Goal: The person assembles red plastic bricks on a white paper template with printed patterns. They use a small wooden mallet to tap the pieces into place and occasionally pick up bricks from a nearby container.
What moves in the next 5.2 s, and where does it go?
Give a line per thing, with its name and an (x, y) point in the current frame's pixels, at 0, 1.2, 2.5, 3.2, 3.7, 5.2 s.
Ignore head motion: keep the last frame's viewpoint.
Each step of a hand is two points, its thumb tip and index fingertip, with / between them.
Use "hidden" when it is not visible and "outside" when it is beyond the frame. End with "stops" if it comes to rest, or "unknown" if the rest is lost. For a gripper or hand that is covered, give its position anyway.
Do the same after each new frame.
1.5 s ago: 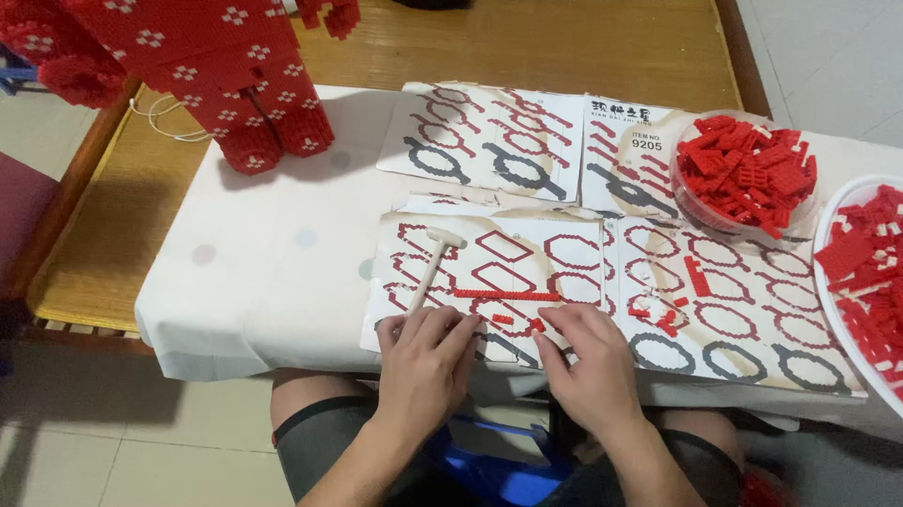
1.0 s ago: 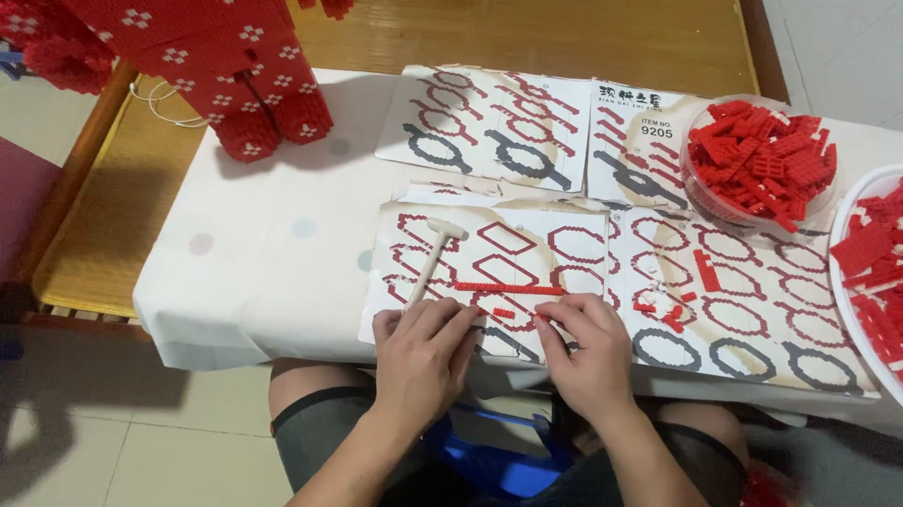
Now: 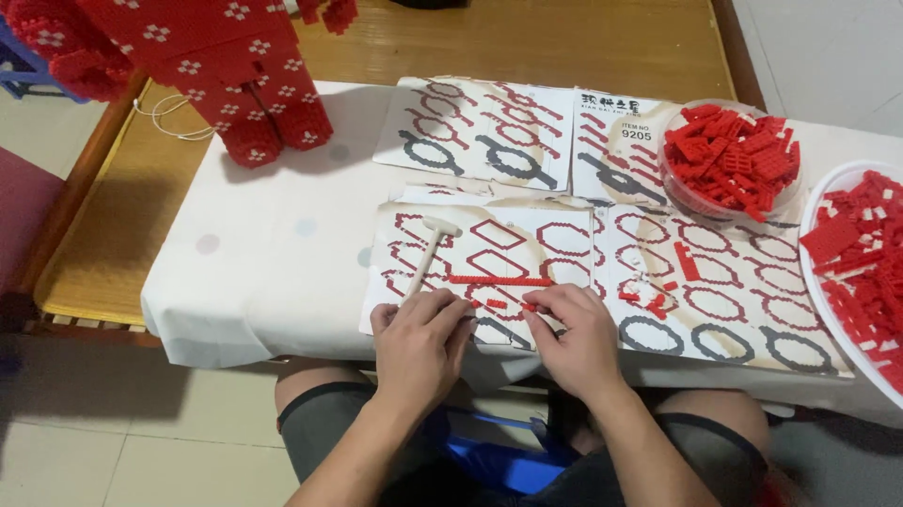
left hand: (468, 318)/(470, 310) (491, 318)/(493, 297) (472, 287)/(469, 283) (480, 321)/(497, 288) (491, 324)/(494, 290) (498, 320)/(499, 296)
right hand: (530, 312)/(527, 298) (528, 312)/(530, 299) (513, 315)/(516, 295) (512, 304)/(506, 293) (504, 306)/(503, 293) (634, 310)/(641, 301)

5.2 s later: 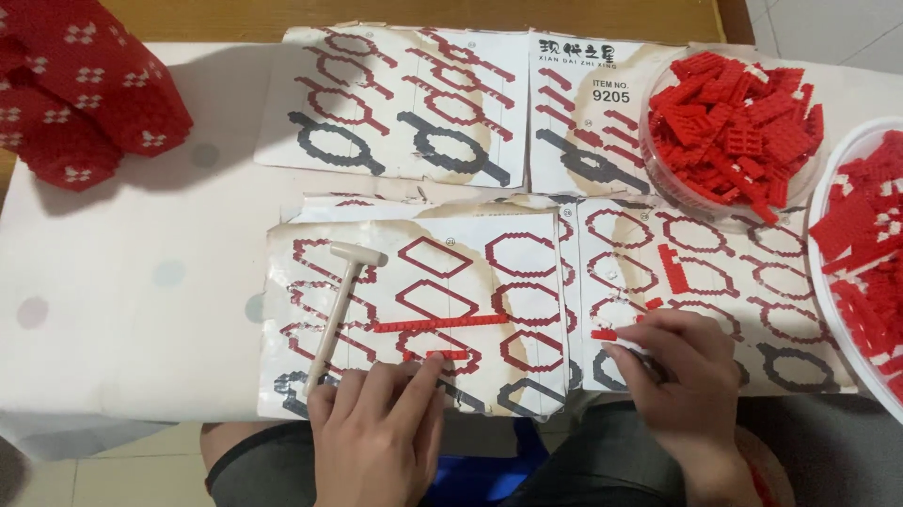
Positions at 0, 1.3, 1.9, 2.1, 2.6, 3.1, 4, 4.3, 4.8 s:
small wooden mallet: (343, 299) (343, 299) (343, 299) (343, 299) (350, 302) (468, 405) (462, 404) (465, 412) (461, 397)
small red brick: (604, 335) (474, 357) (467, 354) (468, 356) (460, 355) hidden hidden (456, 358) (453, 360)
left hand: (441, 388)/(439, 358) (439, 352)/(446, 350) (442, 347)/(442, 350) (438, 348)/(442, 352) (335, 360)/(318, 375) (449, 489)/(450, 464) (441, 488)/(451, 474) (448, 486)/(455, 475) (444, 473)/(458, 474)
right hand: (613, 340)/(621, 331) (480, 354)/(480, 348) (481, 347)/(476, 351) (484, 351)/(478, 351) (480, 355)/(475, 352) (490, 352)/(473, 349) (481, 358)/(476, 355) stops

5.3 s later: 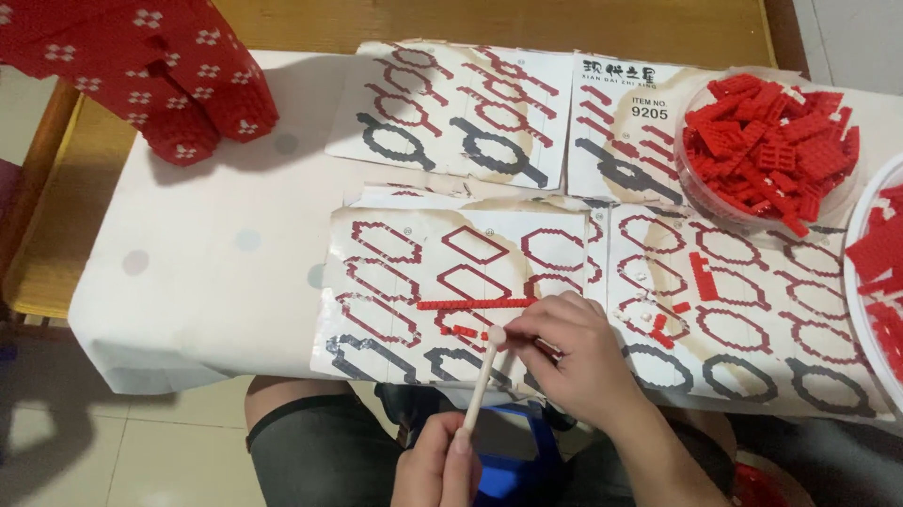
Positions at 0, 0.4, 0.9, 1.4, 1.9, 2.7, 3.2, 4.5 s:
small wooden mallet: (485, 372) (453, 369) (479, 336) (380, 331) (395, 344) (492, 313) (489, 301) (489, 294)
left hand: (465, 433)/(477, 438) (435, 440)/(451, 434) (431, 354)/(432, 339) (370, 386)/(386, 375) (386, 397)/(402, 388) (459, 334)/(437, 338) (459, 337)/(434, 340) (458, 334)/(426, 342)
right hand: (511, 339)/(506, 332) (505, 345)/(502, 329) (494, 349)/(503, 332) (489, 339)/(484, 331) (489, 340)/(484, 330) (496, 345)/(497, 326) (494, 341)/(489, 328) (493, 336)/(486, 327)

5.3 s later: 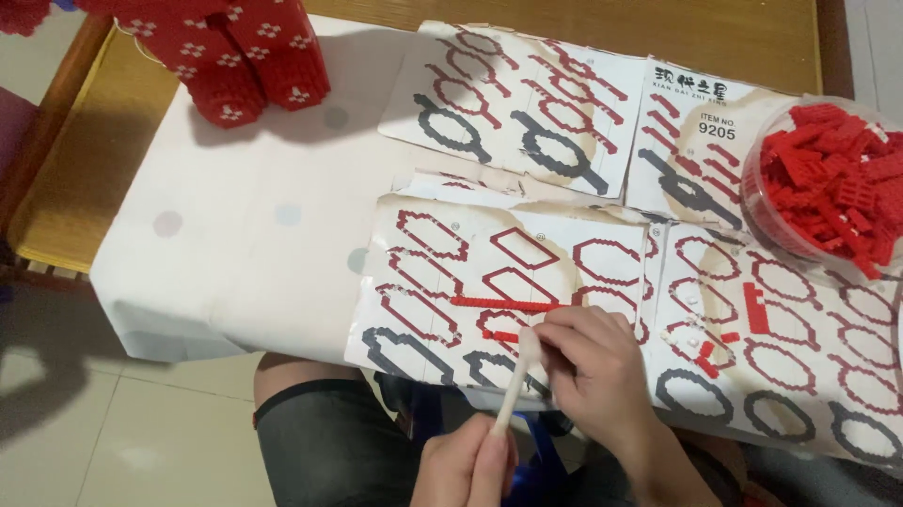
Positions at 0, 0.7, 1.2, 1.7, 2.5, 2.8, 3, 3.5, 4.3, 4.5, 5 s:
small wooden mallet: (518, 377) (518, 378) (506, 372) (516, 390) (464, 356) (373, 346) (424, 284) (528, 306) (517, 295) (488, 293) (509, 282)
left hand: (502, 427)/(512, 472) (502, 427)/(507, 466) (494, 419)/(499, 473) (499, 440)/(508, 480) (456, 402)/(472, 444) (427, 382)/(387, 410) (408, 330)/(386, 364) (485, 336)/(461, 346) (485, 332)/(466, 342) (457, 336)/(464, 323) (479, 331)/(453, 337)
right hand: (548, 345)/(534, 335) (544, 347)/(530, 333) (540, 344)/(530, 338) (539, 340)/(531, 334) (543, 352)/(529, 329) (517, 347)/(514, 322) (520, 347)/(517, 337) (518, 350)/(513, 329) (518, 340)/(517, 326) stops

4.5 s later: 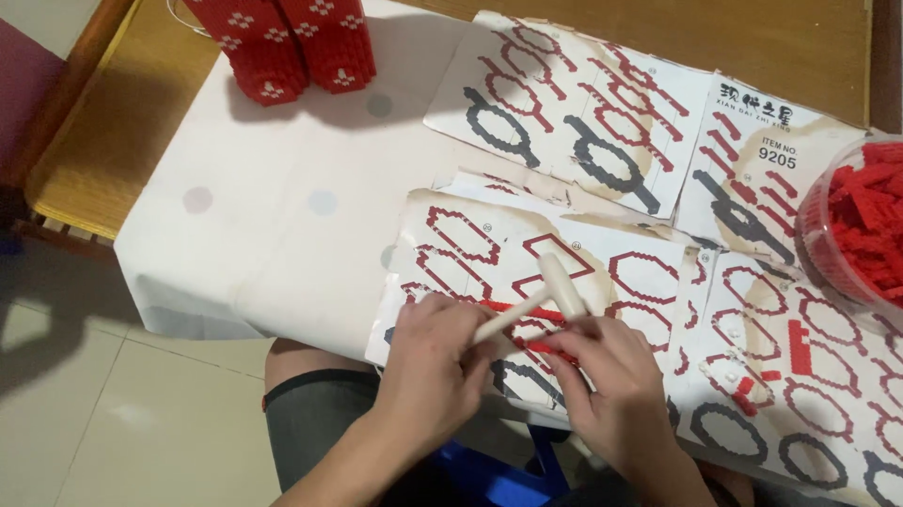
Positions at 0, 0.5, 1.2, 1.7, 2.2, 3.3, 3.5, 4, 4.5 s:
small wooden mallet: (528, 306) (551, 296) (544, 290) (548, 293) (549, 294) (529, 388) (522, 386) (513, 423) (542, 428)
short red brick strip: (540, 346) (542, 345) (534, 344) (531, 344) (530, 344) (521, 343) (528, 345) (544, 350) (549, 350)
left hand: (491, 347)/(500, 335) (512, 343)/(487, 348) (504, 347)/(486, 344) (506, 343)/(486, 346) (507, 346)/(489, 343) (525, 433)/(514, 478) (519, 433)/(505, 477) (506, 444)/(512, 412) (491, 386)/(520, 342)

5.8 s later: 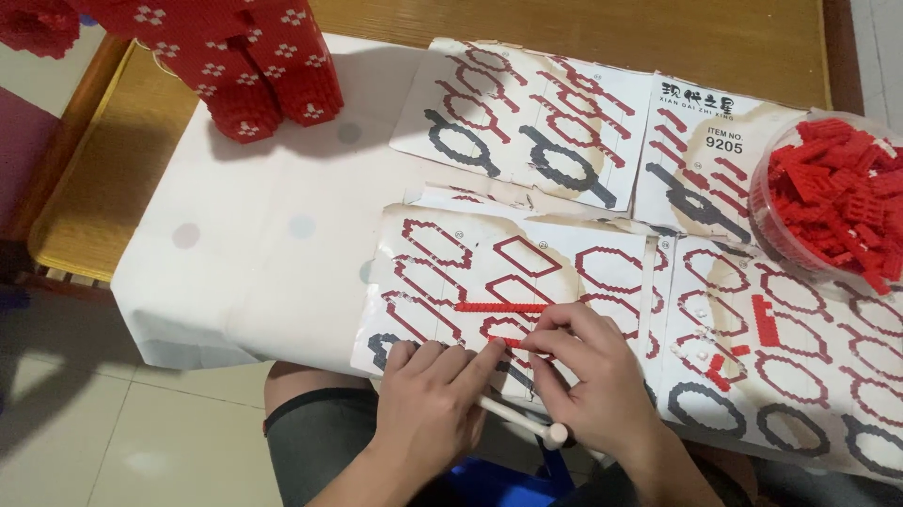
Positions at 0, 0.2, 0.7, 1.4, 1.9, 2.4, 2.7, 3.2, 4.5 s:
left hand: (474, 388)/(498, 340) (475, 386)/(499, 340) (476, 386)/(498, 340) (469, 387)/(498, 344) (477, 394)/(510, 344) (477, 396)/(506, 346) (476, 392)/(508, 344) (478, 395)/(510, 344) (404, 349)/(398, 299)
right hand: (535, 354)/(525, 345) (541, 353)/(525, 344) (556, 359)/(541, 348) (536, 349)/(531, 344) (540, 346)/(531, 344) (534, 357)/(517, 342) (540, 357)/(523, 342) (551, 355)/(535, 346) (562, 353)/(568, 336)

